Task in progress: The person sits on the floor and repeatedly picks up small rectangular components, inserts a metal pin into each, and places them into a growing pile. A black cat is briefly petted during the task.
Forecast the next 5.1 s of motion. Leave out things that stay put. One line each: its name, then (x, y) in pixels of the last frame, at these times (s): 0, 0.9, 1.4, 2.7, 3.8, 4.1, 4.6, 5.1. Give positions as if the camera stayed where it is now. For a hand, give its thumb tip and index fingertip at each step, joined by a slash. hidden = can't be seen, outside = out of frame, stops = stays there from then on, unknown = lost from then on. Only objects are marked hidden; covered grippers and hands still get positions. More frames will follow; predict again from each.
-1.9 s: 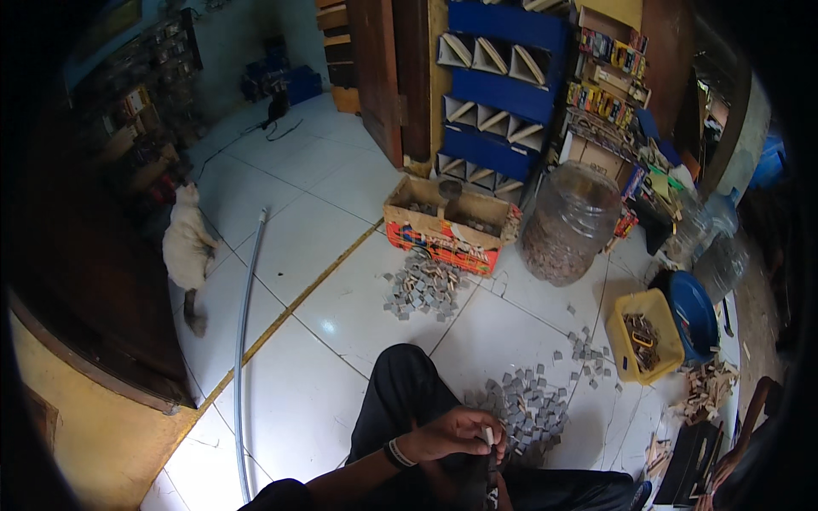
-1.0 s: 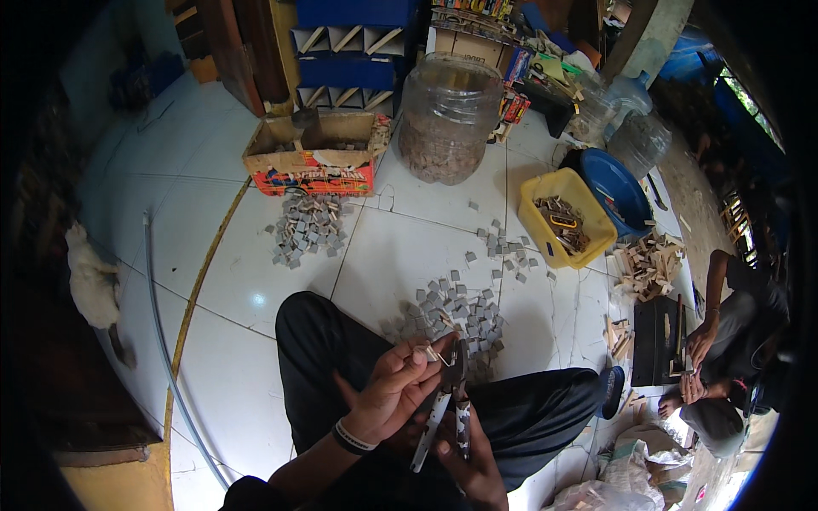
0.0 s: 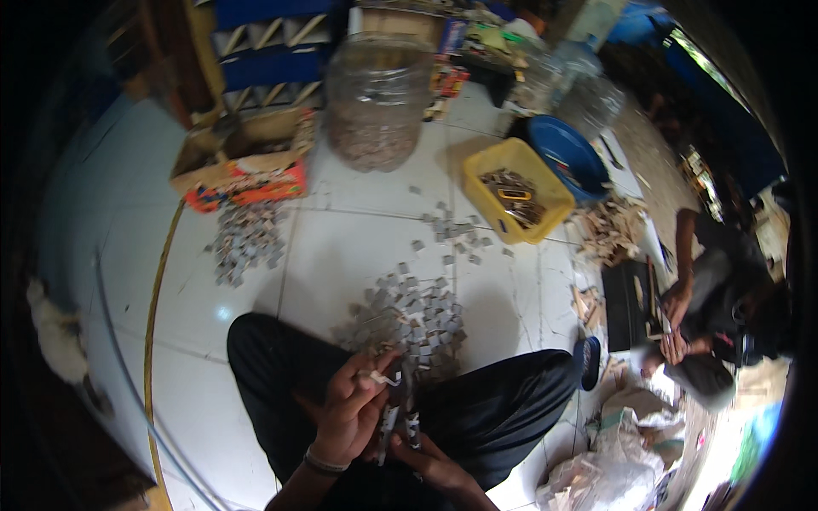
pliers with worn white handles: (403, 402) (438, 394) (455, 395) (428, 409) (434, 407) (432, 408) stops
small gray tile with metal pin: hidden hidden hidden (409, 360) (386, 350) (384, 356) stops
left hand: (368, 379)/(373, 366) (428, 298)/(424, 296) (438, 299)/(441, 280) (412, 367)/(408, 353) (391, 357)/(390, 342) (382, 355)/(386, 346) (383, 360)/(385, 348) (387, 362)/(389, 351)
right hand: (390, 435)/(375, 449) (427, 411)/(409, 403) (442, 411)/(418, 402) (414, 438)/(417, 428) (420, 429)/(436, 399) (427, 436)/(435, 401) (422, 440)/(431, 404) (420, 440)/(427, 405)

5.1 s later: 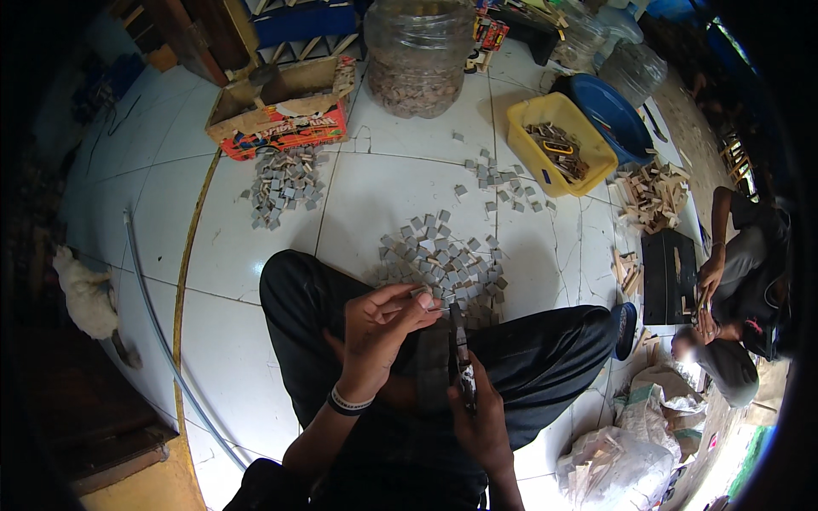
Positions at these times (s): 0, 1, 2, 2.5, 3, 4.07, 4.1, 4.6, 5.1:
pliers with worn white handles: (463, 356) (435, 385) (443, 366) (449, 367) (435, 379) (534, 381) (532, 383) (503, 368) (466, 367)
small gray tile with metal pin: (423, 296) (419, 332) (422, 316) (425, 319) (415, 336) hidden hidden hidden hidden
small gray tile with metal pin: hidden hidden hidden hidden hidden hidden hidden (441, 267) (443, 312)
left hand: (425, 296)/(428, 287) (419, 350)/(423, 339) (417, 316)/(422, 314) (421, 319)/(428, 317) (412, 336)/(413, 332) (465, 254)/(462, 234) (457, 254)/(458, 233) (448, 276)/(449, 268) (446, 318)/(447, 303)
right hand: (452, 387)/(463, 350) (431, 407)/(434, 373) (438, 404)/(415, 382) (444, 407)/(421, 384) (437, 405)/(403, 414) (486, 412)/(503, 381) (486, 414)/(501, 385) (482, 410)/(495, 380) (452, 414)/(468, 377)

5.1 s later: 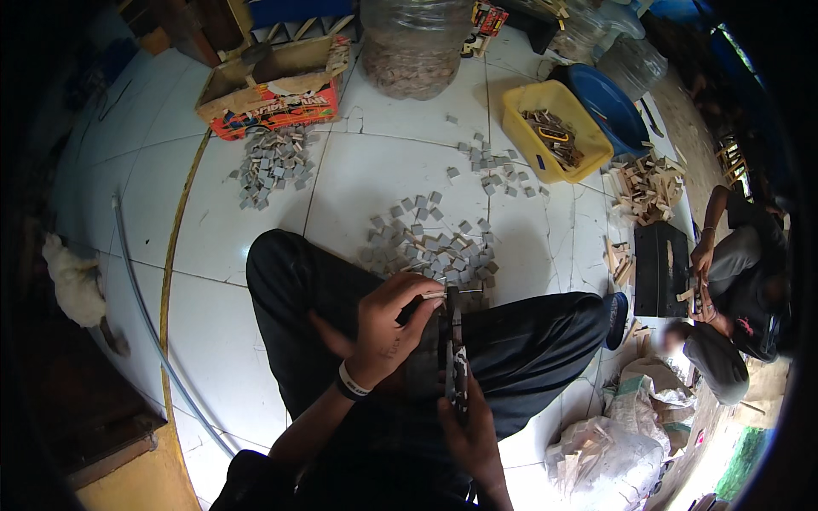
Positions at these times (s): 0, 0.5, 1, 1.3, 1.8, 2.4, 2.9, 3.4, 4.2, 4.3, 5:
pliers with worn white handles: (456, 351) (454, 351) (437, 346) (439, 343) (433, 348) (438, 350) (456, 346) (451, 346) (443, 349) stops
small gray tile with metal pin: (433, 294) (430, 293) (412, 288) (397, 271) (400, 274) (402, 281) (389, 270) (399, 278) (390, 285) stops
left hand: (437, 300)/(438, 285) (430, 297)/(435, 284) (415, 294)/(417, 274) (398, 279)/(404, 268) (400, 278)/(406, 270) (404, 287)/(405, 275) (393, 274)/(399, 272) (401, 284)/(407, 280) (401, 298)/(399, 284) stops
right hand: (442, 399)/(459, 361) (440, 401)/(453, 364) (435, 390)/(452, 335) (426, 388)/(448, 337) (427, 394)/(445, 338) (441, 396)/(450, 339) (456, 391)/(463, 343) (449, 388)/(461, 341) (437, 392)/(450, 343) stops

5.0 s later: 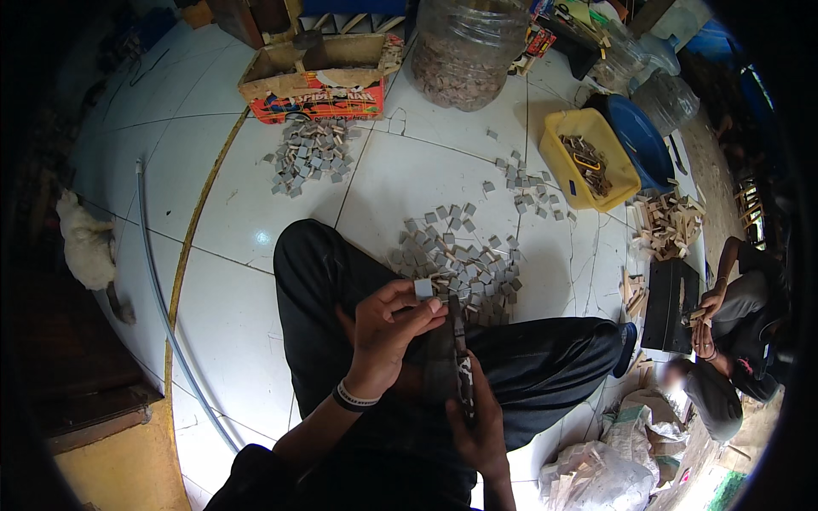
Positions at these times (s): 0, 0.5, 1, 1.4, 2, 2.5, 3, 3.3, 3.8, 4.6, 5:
pliers with worn white handles: (463, 359) (454, 377) (448, 371) (448, 364) (448, 357) (448, 366) (467, 345) (484, 332) (510, 333) (505, 331) (501, 330)
small gray tile with metal pin: (423, 289) (437, 303) (432, 296) (422, 283) (427, 304) (433, 322) (448, 298) (438, 293) hidden hidden hidden
left hand: (433, 302)/(430, 288) (442, 323)/(454, 313) (432, 323)/(445, 309) (417, 284)/(429, 281) (425, 306)/(432, 296) (431, 326)/(435, 312) (441, 299)/(447, 284) (429, 295)/(434, 283) (496, 226)/(489, 222) (440, 241)/(433, 233) (450, 229)/(445, 207)
right hand: (453, 399)/(471, 352) (461, 435)/(451, 374) (442, 410)/(454, 360) (437, 414)/(455, 360) (443, 412)/(450, 358) (432, 401)/(408, 404) (449, 376)/(454, 378) (465, 366)/(469, 361) (505, 347)/(483, 335) (496, 346)/(478, 334) (486, 352)/(475, 339)

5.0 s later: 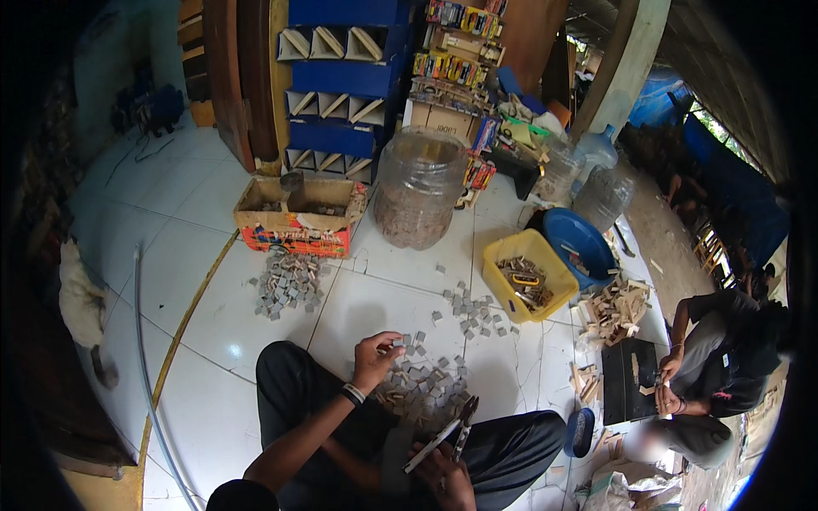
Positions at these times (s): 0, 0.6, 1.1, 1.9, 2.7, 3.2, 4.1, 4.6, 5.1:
pliers with worn white handles: (451, 432) (413, 437) (413, 438) (408, 439) (441, 409) (427, 431) (424, 455) stops
small gray tile with metal pin: (397, 342) (396, 378) (394, 386) (394, 390) (387, 365) (394, 375) (393, 391) stops
left hand: (403, 353)/(399, 334) (397, 386)/(399, 373) (395, 393)/(396, 380) (396, 395)/(397, 383) (391, 372)/(394, 364) (395, 381)/(393, 373) (396, 399)/(399, 387) stops
right hand: (438, 450)/(429, 441) (402, 478)/(402, 465) (398, 475)/(410, 451) (392, 474)/(409, 439) (422, 463)/(445, 430) (410, 470)/(429, 437) (410, 486)/(427, 451) stops

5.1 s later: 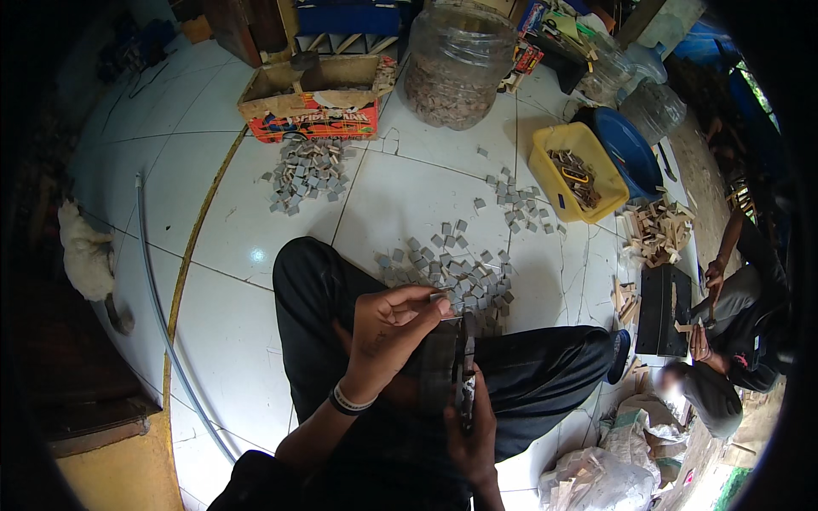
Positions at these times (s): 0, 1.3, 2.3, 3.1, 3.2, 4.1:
pliers with worn white handles: (467, 373) (444, 389) (440, 371) (441, 371) (441, 371) (481, 373)
small gray tile with metal pin: (438, 298) (423, 325) (417, 322) (417, 324) (417, 325) (443, 293)
left hand: (445, 306)/(445, 292) (424, 331)/(440, 315) (413, 326)/(421, 318) (412, 326)/(421, 316) (411, 327)/(420, 317) (446, 306)/(447, 299)
right hand: (449, 405)/(473, 364) (441, 427)/(448, 382) (429, 418)/(436, 376) (430, 419)/(432, 376) (429, 419)/(430, 376) (459, 395)/(446, 396)

